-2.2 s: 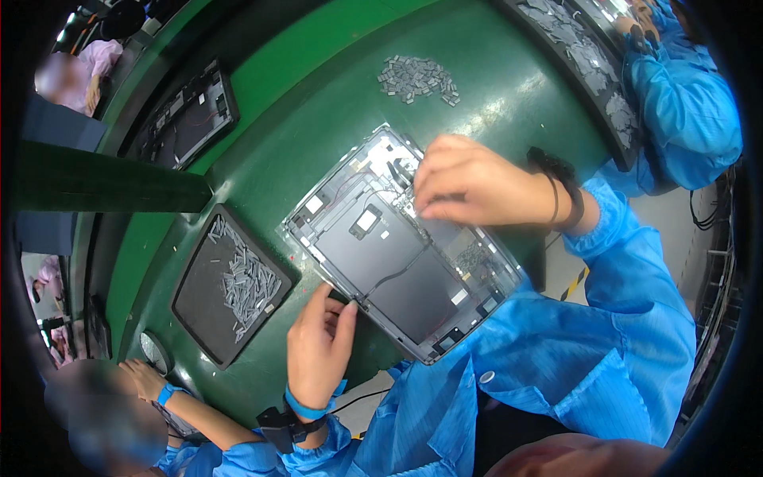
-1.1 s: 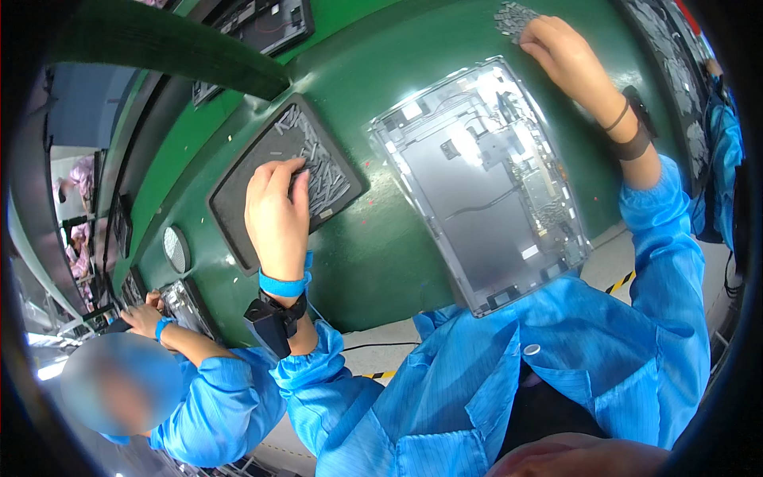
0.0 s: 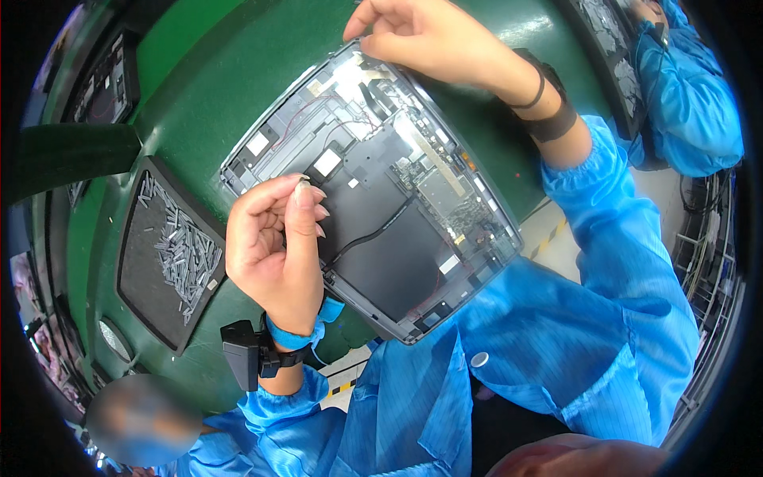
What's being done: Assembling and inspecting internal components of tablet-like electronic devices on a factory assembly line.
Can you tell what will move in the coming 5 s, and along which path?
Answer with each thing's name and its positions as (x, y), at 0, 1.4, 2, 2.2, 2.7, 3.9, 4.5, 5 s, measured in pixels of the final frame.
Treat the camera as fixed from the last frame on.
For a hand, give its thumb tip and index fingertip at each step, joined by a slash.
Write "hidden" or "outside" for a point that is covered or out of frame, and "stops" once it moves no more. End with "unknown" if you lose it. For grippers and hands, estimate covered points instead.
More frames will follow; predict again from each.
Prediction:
thin gray plastic strip: (305, 179) (309, 178) (308, 176) (313, 168) (310, 173) (343, 56) (331, 63) (326, 66)
left hand: (299, 191)/(290, 175) (303, 195)/(290, 174) (303, 193)/(290, 174) (303, 190)/(292, 170) (308, 192)/(287, 171) (301, 76)/(298, 60) (327, 73)/(320, 66) (314, 82)/(306, 82)
right hand: (363, 52)/(355, 42) (389, 42)/(370, 35) (377, 53)/(367, 37) (374, 53)/(367, 37) (368, 58)/(354, 38) (361, 59)/(368, 44) (350, 60)/(355, 51) (344, 63)/(347, 49)

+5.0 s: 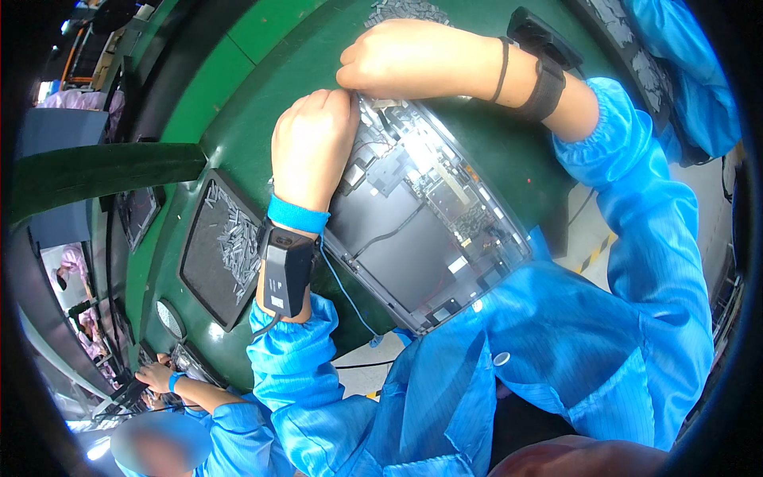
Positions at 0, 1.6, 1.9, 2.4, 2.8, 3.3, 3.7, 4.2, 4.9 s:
open tablet chassis: (403, 212) (403, 212) (403, 212) (403, 212) (403, 212) (403, 212) (403, 212) (402, 210) (235, 34)
flat gray cover plate: (390, 171) (373, 96) (374, 97) (377, 96) (379, 95) (379, 91) (376, 93) (378, 99) hidden
left hand: (345, 107)/(339, 108) (346, 108)/(346, 94) (351, 103)/(350, 95) (354, 101)/(348, 91) (361, 97)/(353, 93) (357, 98)/(352, 98) (344, 118)/(330, 87) (362, 258)/(361, 231) (224, 53)/(226, 56)
right hand: (368, 90)/(369, 78) (422, 125)/(403, 105) (422, 124)/(408, 103) (420, 122)/(404, 103) (432, 127)/(415, 105) (429, 116)/(414, 99) (420, 103)/(396, 100) (442, 170)/(422, 106) (539, 15)/outside

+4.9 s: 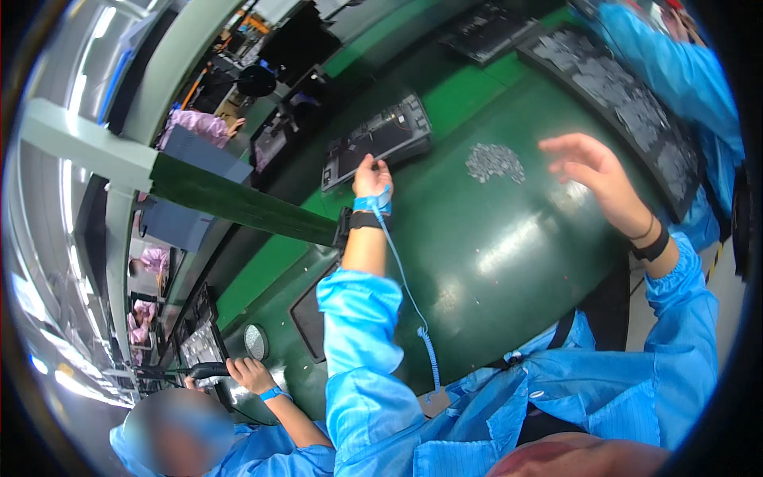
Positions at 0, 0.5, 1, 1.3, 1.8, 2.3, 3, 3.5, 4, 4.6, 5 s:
open tablet chassis: (376, 141) (355, 155) stops
open tablet chassis: (486, 32) (486, 32) (486, 32) (478, 42) (481, 65) (479, 263) (479, 297) (480, 299) (472, 288) stops
left hand: (366, 153)/(367, 155) (466, 238)/(472, 223) (478, 273)/(481, 263) (483, 271)/(487, 261) (483, 237)/(479, 218) (438, 278)/(440, 259) (441, 311)/(420, 288) (427, 323)/(425, 302) (374, 306)/(368, 295) (369, 299)/(364, 292) (360, 312)/(356, 308)
right hand: (569, 163)/(551, 140) (500, 54)/(496, 56) (521, 31)/(531, 29) (522, 30)/(530, 26) (532, 72)/(529, 67) (538, 356)/(519, 343) (462, 215)/(456, 193) (483, 244)/(476, 236) (501, 180)/(500, 176) (499, 172)/(491, 163) (472, 199)/(472, 199)

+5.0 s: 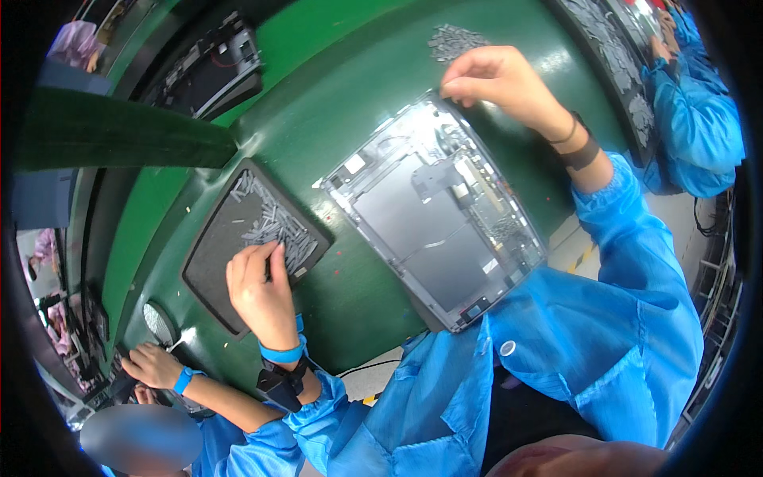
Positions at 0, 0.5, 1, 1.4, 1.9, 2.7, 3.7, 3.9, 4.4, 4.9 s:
thin gray plastic strip: (281, 243) (281, 229) (399, 193) (402, 189) (403, 189) (402, 188) (398, 187) (396, 187) (410, 179) (442, 167)
left hand: (278, 252)/(272, 248) (275, 233)/(270, 229) (396, 208)/(391, 187) (398, 203)/(394, 185) (399, 201)/(397, 182) (399, 201)/(395, 182) (394, 200)/(390, 180) (393, 199)/(389, 178) (406, 188)/(372, 150) (431, 179)/(420, 134)
right hand: (449, 88)/(445, 88) (441, 97)/(438, 95) (460, 105)/(455, 94) (456, 99)/(462, 93) (454, 99)/(454, 91) (460, 104)/(452, 90) (455, 101)/(454, 86) (452, 102)/(451, 89) (450, 149)/(442, 134) (456, 168)/(447, 156)

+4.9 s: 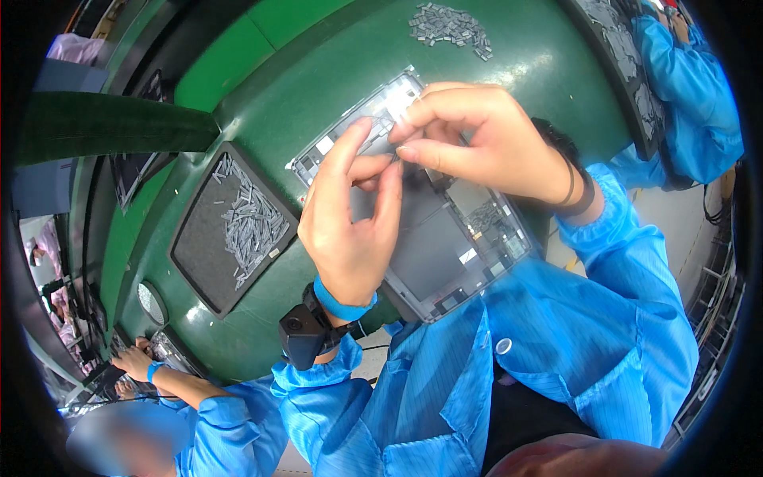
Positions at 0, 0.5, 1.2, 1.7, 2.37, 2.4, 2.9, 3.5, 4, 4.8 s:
open tablet chassis: (417, 203) (417, 203) (417, 203) (417, 203) (417, 203) (417, 203) (417, 203) (417, 203) (417, 203) (402, 124)
flat gray cover plate: (407, 161) (407, 161) (407, 161) (407, 161) (415, 141) (416, 139) (398, 95) (396, 93) (403, 89) hidden
thin gray plastic strip: (396, 153) (400, 81) (386, 85) (384, 87) hidden hidden hidden hidden hidden hidden
left hand: (390, 165)/(367, 118) (354, 115)/(349, 98) (381, 93)/(376, 85) (377, 96)/(374, 91) (388, 168)/(401, 130) (388, 163)/(402, 124) (375, 97)/(371, 83) (375, 92)/(377, 78) (354, 174)/(318, 132) (355, 171)/(359, 147)
right hand: (411, 153)/(400, 140) (412, 78)/(402, 72) (398, 81)/(401, 71) (397, 87)/(404, 75) (448, 146)/(434, 137) (446, 149)/(431, 139) (442, 119)/(421, 106) (447, 119)/(418, 104) (451, 92)/(429, 70) (559, 69)/(504, 54)

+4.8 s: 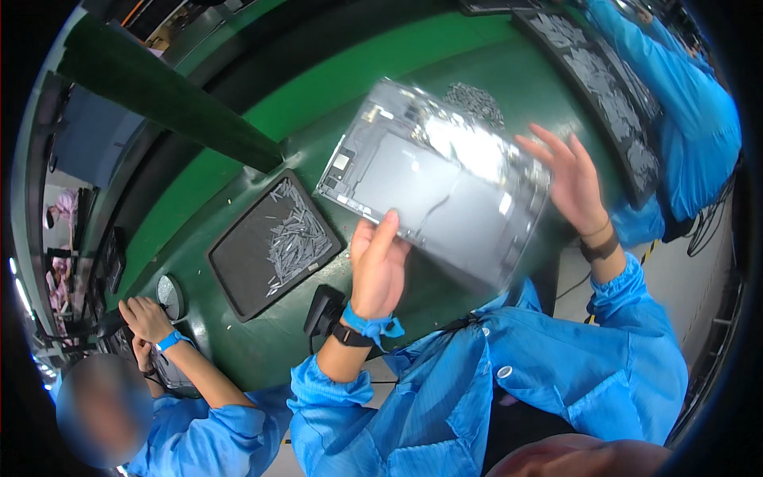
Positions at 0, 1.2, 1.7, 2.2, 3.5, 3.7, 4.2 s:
open tablet chassis: (435, 181) (322, 62) stops
open tablet chassis: hidden (481, 1) outside (521, 10) (436, 244) stops
left hand: (393, 212)/(398, 196) (461, 211)/(464, 198) (474, 231)/(477, 221) (473, 178)/(459, 155) (327, 262)/(329, 256) (289, 252)/(288, 250) (290, 251)/(288, 246)
right hand: (562, 139)/(521, 128) (521, 0)/(525, 0) outside (576, 19)/(563, 16) (481, 222)/(471, 212) (477, 125)/(474, 121) (472, 124)/(470, 118)

